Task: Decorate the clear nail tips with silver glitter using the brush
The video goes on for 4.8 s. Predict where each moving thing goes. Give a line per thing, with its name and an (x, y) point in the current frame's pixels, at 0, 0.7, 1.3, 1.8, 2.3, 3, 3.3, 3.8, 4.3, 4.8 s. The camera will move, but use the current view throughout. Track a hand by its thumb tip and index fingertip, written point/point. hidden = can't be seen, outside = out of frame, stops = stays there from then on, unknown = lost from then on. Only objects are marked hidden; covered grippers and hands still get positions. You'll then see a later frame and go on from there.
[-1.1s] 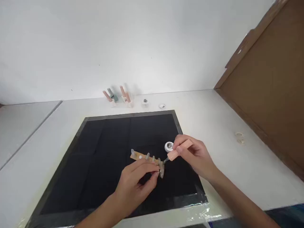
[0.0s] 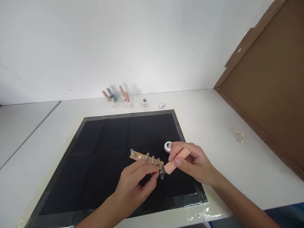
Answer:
peach-handled nail polish brush: (176, 162) (177, 137) (175, 138) (183, 130) (175, 133) (175, 133) (173, 134) (169, 135) (167, 136) (167, 137)
right hand: (172, 160)/(171, 164) (173, 133)/(175, 143) (171, 136)/(174, 144) (178, 130)/(173, 129) (172, 151)/(169, 137) (175, 147)/(170, 140) (173, 146)/(169, 140) (171, 147)/(166, 143) (169, 146)/(163, 143) (167, 147)/(166, 145)

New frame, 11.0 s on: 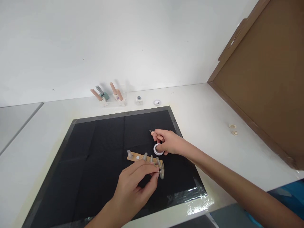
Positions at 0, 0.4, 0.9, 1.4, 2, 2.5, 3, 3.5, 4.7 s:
peach-handled nail polish brush: (157, 136) (161, 134) (161, 132) (170, 125) (173, 126) (172, 129) (170, 129) (167, 141) (176, 130)
clear nail tip on a small metal stand: (162, 171) (162, 172) (162, 171) (160, 168) (157, 164) stops
left hand: (154, 171)/(161, 174) (155, 172)/(161, 173) (154, 170)/(160, 172) (153, 169)/(159, 170) (151, 164)/(156, 166) stops
right hand: (159, 149)/(158, 143) (161, 147)/(161, 142) (166, 145)/(161, 142) (167, 135)/(166, 131) (170, 136)/(170, 136) (173, 137)/(172, 141) (174, 133)/(166, 140) (171, 148)/(163, 148) (176, 125)/(174, 135)

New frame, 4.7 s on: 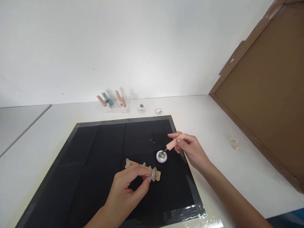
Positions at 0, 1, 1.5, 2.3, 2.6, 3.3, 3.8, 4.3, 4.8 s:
peach-handled nail polish brush: (175, 142) (188, 140) (187, 142) (175, 152) (174, 152) (180, 160) (176, 173) (176, 171) (176, 171)
clear nail tip on a small metal stand: (154, 174) (154, 174) (154, 174) (155, 175) (155, 175) (156, 176) (159, 180) (160, 181) (161, 184)
left hand: (148, 174)/(153, 176) (149, 175)/(155, 177) (149, 176)/(155, 178) (148, 176)/(154, 178) (149, 175)/(154, 177) (152, 179)/(156, 181) (153, 182)/(159, 186) stops
right hand: (176, 137)/(173, 147) (195, 124)/(179, 130) (186, 133)/(178, 141) (166, 148)/(163, 157) (166, 149)/(165, 161) (180, 155)/(171, 164) (170, 168)/(164, 179) (167, 166)/(165, 180) (167, 165)/(165, 180)

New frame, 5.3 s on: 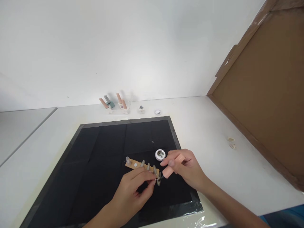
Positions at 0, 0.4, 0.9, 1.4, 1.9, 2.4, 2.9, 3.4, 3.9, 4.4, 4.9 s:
peach-handled nail polish brush: (172, 167) (171, 164) (173, 166) (171, 169) (171, 166) (176, 161) (174, 166) (175, 164) (175, 164) (174, 165) (174, 173)
clear nail tip on a small metal stand: (159, 179) (159, 180) (158, 180) (158, 179) (158, 181) (156, 180) (156, 182) (155, 182) (154, 179) (152, 174) (153, 171)
left hand: (152, 178)/(159, 181) (152, 180)/(159, 182) (152, 179)/(158, 182) (152, 179)/(158, 181) (151, 179)/(157, 182) (155, 180)/(158, 185) (156, 183)/(159, 185) (155, 182)/(156, 184) (155, 181)/(155, 183) (157, 177)/(154, 178) (156, 176)/(155, 174)
right hand: (165, 159)/(163, 172) (163, 157)/(163, 172) (166, 158)/(163, 173) (164, 162)/(162, 174) (166, 158)/(162, 170) (175, 152)/(167, 164) (168, 159)/(162, 170) (174, 156)/(164, 165) (173, 146)/(165, 161) (171, 148)/(162, 162) (166, 164)/(157, 171)

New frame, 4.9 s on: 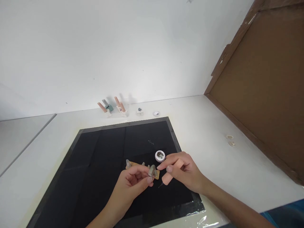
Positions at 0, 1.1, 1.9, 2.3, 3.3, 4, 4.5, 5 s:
peach-handled nail polish brush: (171, 173) (172, 168) (169, 167) (169, 164) (170, 166) (169, 166) (168, 168) (168, 169)
clear nail tip on a small metal stand: (152, 172) (153, 176) (155, 182) (156, 184) (156, 183) (158, 185) stops
left hand: (155, 177)/(154, 176) (156, 180)/(155, 180) (156, 186)/(156, 187) (156, 188)/(155, 187) (158, 185)/(156, 187) (159, 189)/(158, 191) (159, 190)/(158, 191) (159, 192)/(158, 194)
right hand: (164, 165)/(155, 172) (170, 163)/(160, 165) (166, 157)/(157, 165) (166, 154)/(159, 169) (168, 154)/(158, 164) (165, 154)/(157, 164) (163, 157)/(158, 168) (161, 158)/(158, 170)

